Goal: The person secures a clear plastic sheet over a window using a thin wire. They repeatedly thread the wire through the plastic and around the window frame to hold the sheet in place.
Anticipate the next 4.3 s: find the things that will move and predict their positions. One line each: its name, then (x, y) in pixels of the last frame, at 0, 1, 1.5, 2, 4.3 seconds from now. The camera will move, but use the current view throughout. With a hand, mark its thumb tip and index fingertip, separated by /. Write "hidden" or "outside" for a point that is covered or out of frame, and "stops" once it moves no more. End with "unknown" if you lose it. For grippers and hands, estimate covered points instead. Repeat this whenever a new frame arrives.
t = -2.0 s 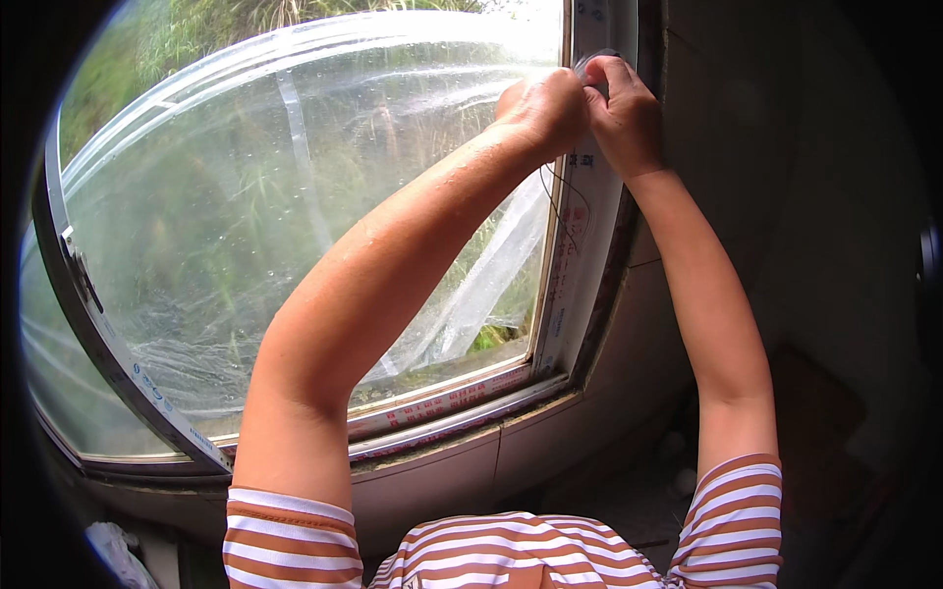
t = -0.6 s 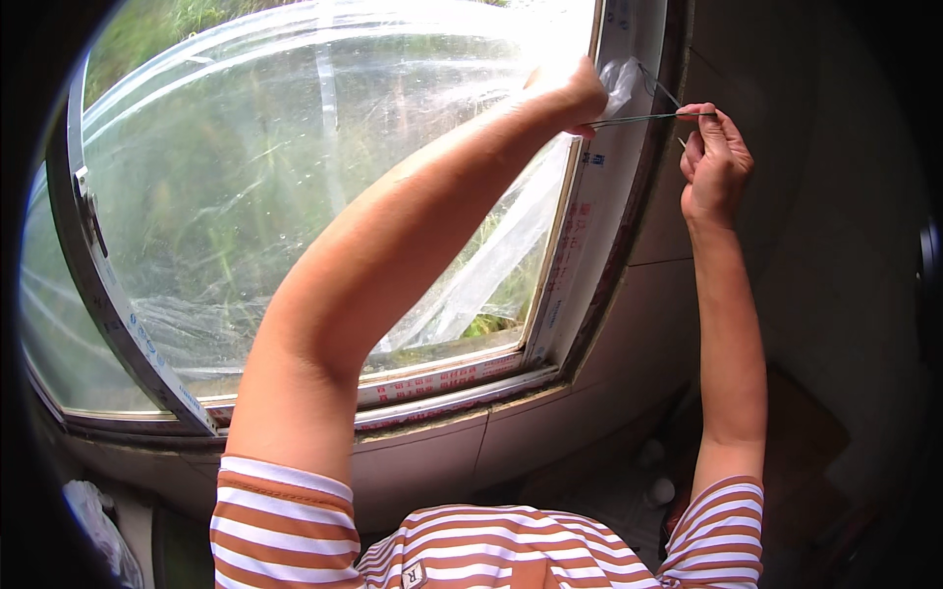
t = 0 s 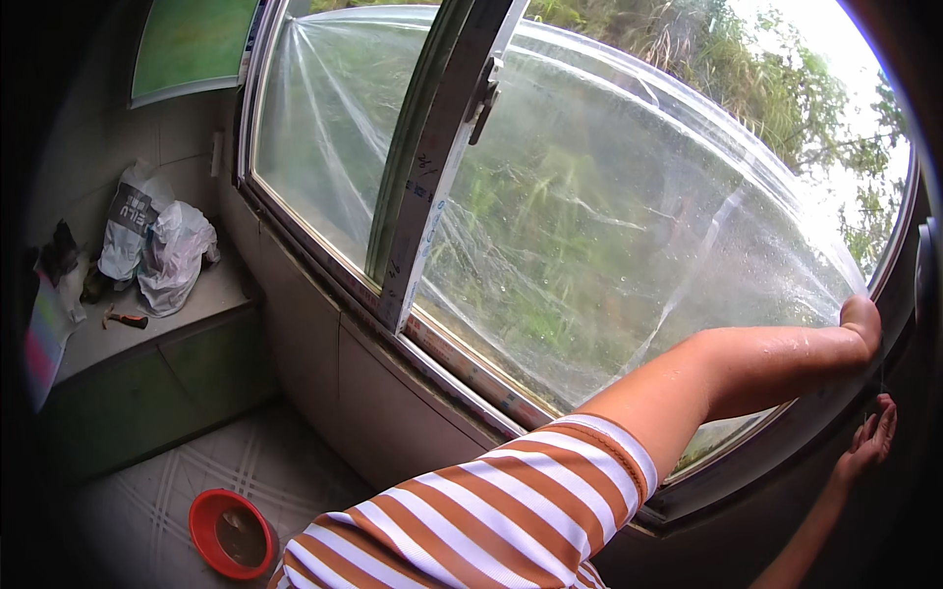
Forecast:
thin green wire: (881, 381) (851, 337) (832, 328) (833, 326) (885, 386)
left hand: (856, 330)/(856, 328) (849, 358)/(848, 353) (842, 370)/(838, 372) (827, 369)/(823, 391) (797, 414)/(825, 369)
right hand: (892, 409)/(891, 396) (868, 311)/(854, 319) (845, 284)/(837, 312) (842, 287)/(835, 313) (900, 421)/(890, 426)

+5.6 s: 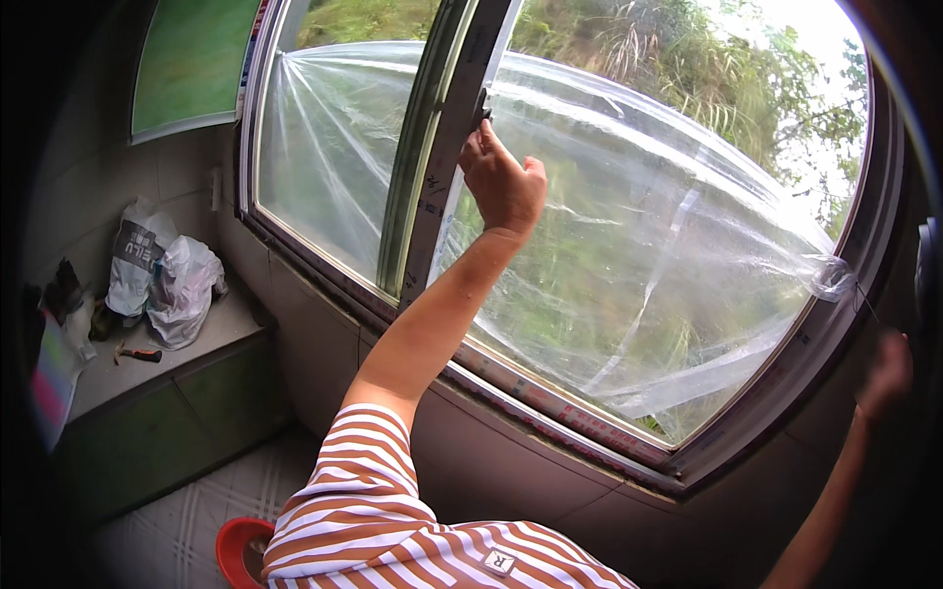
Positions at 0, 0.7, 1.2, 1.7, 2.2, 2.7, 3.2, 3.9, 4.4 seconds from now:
clear plastic sheet: (567, 228) (558, 220) (556, 235) (553, 254) (624, 248) (646, 257) (658, 253) (622, 258) (625, 269)
thin green wire: (869, 306) (876, 314) (872, 325) (866, 339) (853, 363) (842, 370) (812, 366) (814, 314) (817, 322)
small metal nail: hidden hidden hidden (841, 424) (818, 438) (805, 438) (773, 441) (735, 442) (714, 460)
left hand: (522, 158)/(485, 124) (669, 253)/(677, 218) (680, 483)/(681, 481) (678, 512)/(681, 512) (677, 509)/(695, 505) (697, 492)/(711, 486) (802, 352)/(803, 360) (796, 323)/(795, 325) (796, 327)/(797, 338)

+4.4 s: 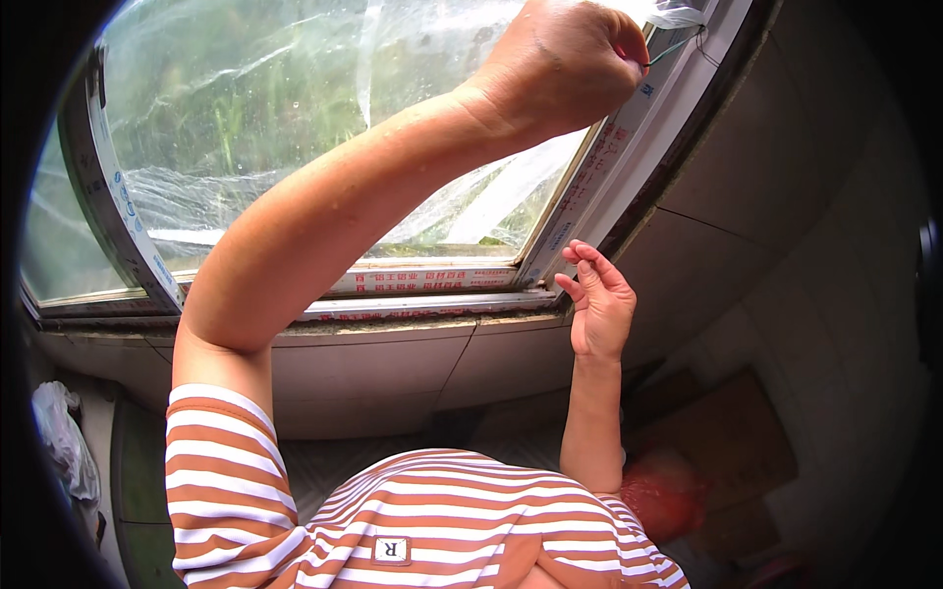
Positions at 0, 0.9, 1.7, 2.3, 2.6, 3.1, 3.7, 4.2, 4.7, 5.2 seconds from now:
clear plastic sheet: (280, 88) (283, 94) (335, 28) (329, 31) (331, 40) (339, 37) (334, 34) (354, 48) (402, 92) (406, 88)
thin green wire: (666, 52) (670, 58) (705, 85) (744, 84) (762, 84) (762, 87) (736, 76) (745, 74) (763, 151) (776, 161)
small metal nail: (572, 265) hidden hidden (716, 139) hidden hidden hidden hidden hidden hidden
left hand: (629, 62)/(636, 79) (626, 67)/(639, 81) (679, 131)/(678, 126) (684, 137)/(714, 108) (635, 396)/(680, 391) (629, 410)/(677, 400) (612, 435)/(651, 425) (601, 428)/(637, 418) (606, 379)/(655, 372) (614, 391)/(667, 385)
right hand: (584, 259)/(582, 247) (535, 262)/(538, 262) (709, 150)/(692, 145) (744, 97)/(731, 124) (785, 107)/(774, 122) (782, 110)/(769, 121) (748, 96)/(732, 108) (763, 94)/(750, 109) (777, 103)/(772, 115) (787, 111)/(780, 122)

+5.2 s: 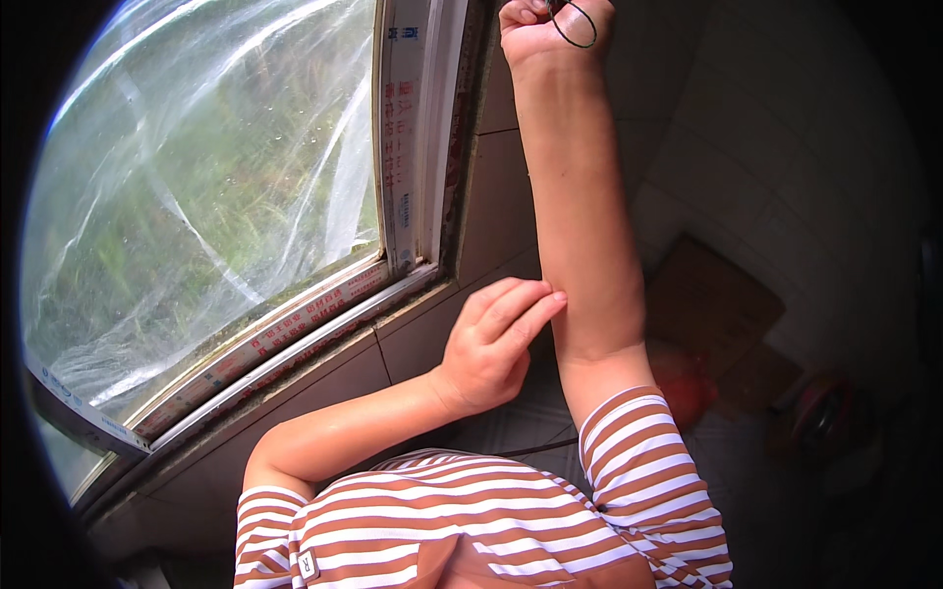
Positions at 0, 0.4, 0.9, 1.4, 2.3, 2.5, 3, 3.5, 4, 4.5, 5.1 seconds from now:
clear plastic sheet: (184, 177) (183, 176) (156, 204) (142, 228) (130, 237) (126, 225) (120, 198) (98, 254) (78, 263) (70, 229) (174, 319)
thin green wire: (572, 22) (569, 24) (559, 23) (581, 32) (451, 36) (435, 49) (443, 69) (414, 84) (435, 36) outside (417, 29)
small metal nail: hidden hidden hidden hidden hidden hidden hidden hidden hidden (429, 253) (500, 222)
left hand: (512, 335)/(558, 305) (525, 350)/(568, 331) (550, 381)/(575, 361) (543, 356)/(570, 325) (452, 313)/(466, 303) (378, 218)/(385, 201) (379, 134)/(376, 113) (422, 122)/(426, 116) (441, 104)/(448, 94) outside outside
right hand: outside outside outside/(561, 6) outside/(573, 5) (456, 57)/(449, 84) (432, 76)/(420, 99) (439, 107)/(428, 129) (424, 165)/(407, 180) (425, 208)/(414, 215) (426, 228)/(414, 218) (480, 212)/(461, 196)

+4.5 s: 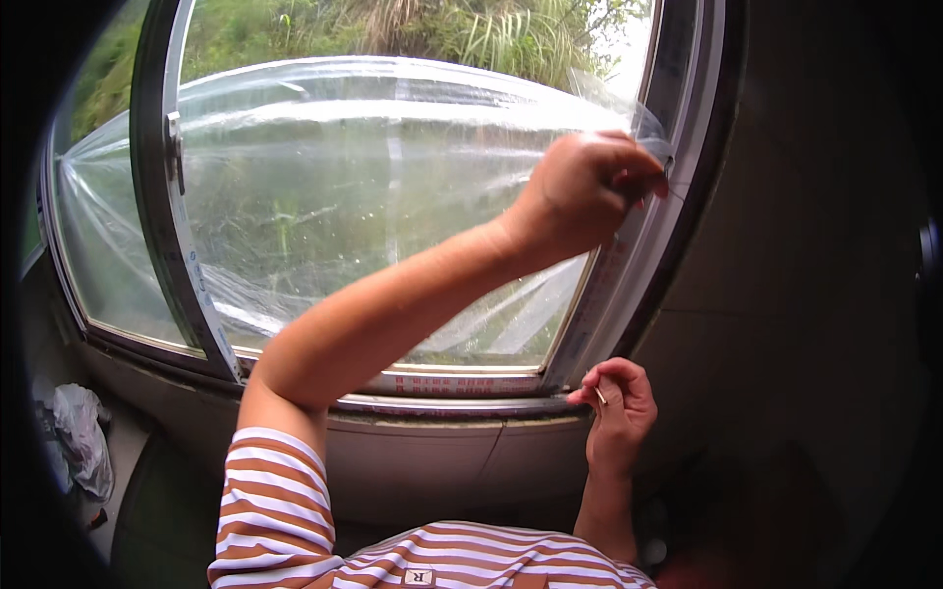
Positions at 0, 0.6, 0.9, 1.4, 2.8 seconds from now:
clear plastic sheet: (332, 199) (390, 332) (401, 299) (456, 266) (389, 183)
thin green wire: (670, 181) (670, 231) (686, 182) (681, 200) (769, 110)
small metal nail: (600, 396) (661, 397) hidden hidden hidden
left hand: (648, 182)/(661, 185) (730, 173)/(724, 171) (742, 137)/(732, 136) (731, 96)/(724, 102) (739, 125)/(737, 124)
right hand: (607, 376)/(602, 365) (651, 383)/(644, 365) (689, 286)/(696, 256) (702, 166)/(701, 163) (781, 96)/(776, 103)

